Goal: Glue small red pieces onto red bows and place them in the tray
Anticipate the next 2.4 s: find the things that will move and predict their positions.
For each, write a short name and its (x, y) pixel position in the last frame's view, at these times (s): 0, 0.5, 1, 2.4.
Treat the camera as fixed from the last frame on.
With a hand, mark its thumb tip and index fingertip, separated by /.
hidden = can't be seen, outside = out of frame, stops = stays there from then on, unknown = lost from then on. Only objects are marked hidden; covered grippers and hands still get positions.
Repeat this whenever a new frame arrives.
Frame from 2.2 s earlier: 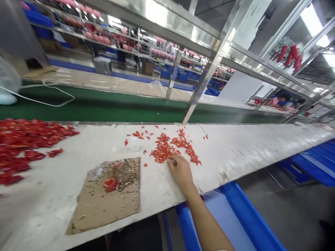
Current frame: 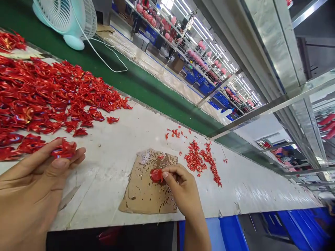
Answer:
red bow: hidden hidden (100, 160) (167, 224)
small red piece: (162, 177) (162, 178) (163, 181) (172, 229)
right hand: (166, 173)/(163, 173) (166, 172)/(163, 174) (167, 174)/(165, 175) (177, 225)/(175, 225)

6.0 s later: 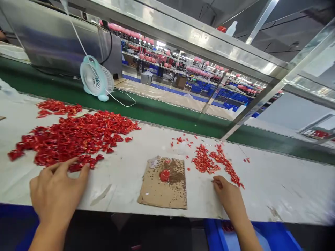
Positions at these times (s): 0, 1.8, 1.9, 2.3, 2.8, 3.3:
red bow: hidden hidden (119, 173) (143, 177) (157, 194) (159, 198)
small red piece: hidden (170, 176) (171, 180) (174, 185) (160, 196) (161, 198)
right hand: (216, 183)/(213, 179) (173, 171)/(171, 173) (173, 174)/(171, 175) (177, 180)/(175, 180) (161, 195)/(161, 192) (163, 198)/(162, 196)

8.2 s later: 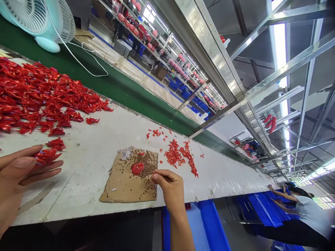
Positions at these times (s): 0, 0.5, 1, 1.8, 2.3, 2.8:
red bow: hidden hidden (64, 161) (128, 190) (128, 193) (139, 195)
small red piece: (152, 178) (139, 170) (141, 170) (128, 196) (129, 194) (143, 193)
right hand: (155, 174)/(155, 171) (141, 165)/(139, 164) (144, 164)/(142, 164) (133, 188)/(131, 187) (133, 189)/(131, 186) (141, 200)/(143, 187)

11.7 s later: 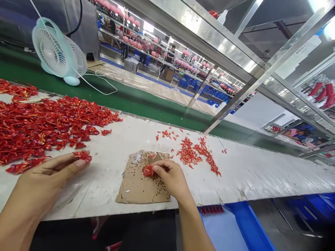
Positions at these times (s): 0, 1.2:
red bow: (83, 157) (99, 167)
left hand: (87, 160)/(78, 154) (100, 173)/(99, 164)

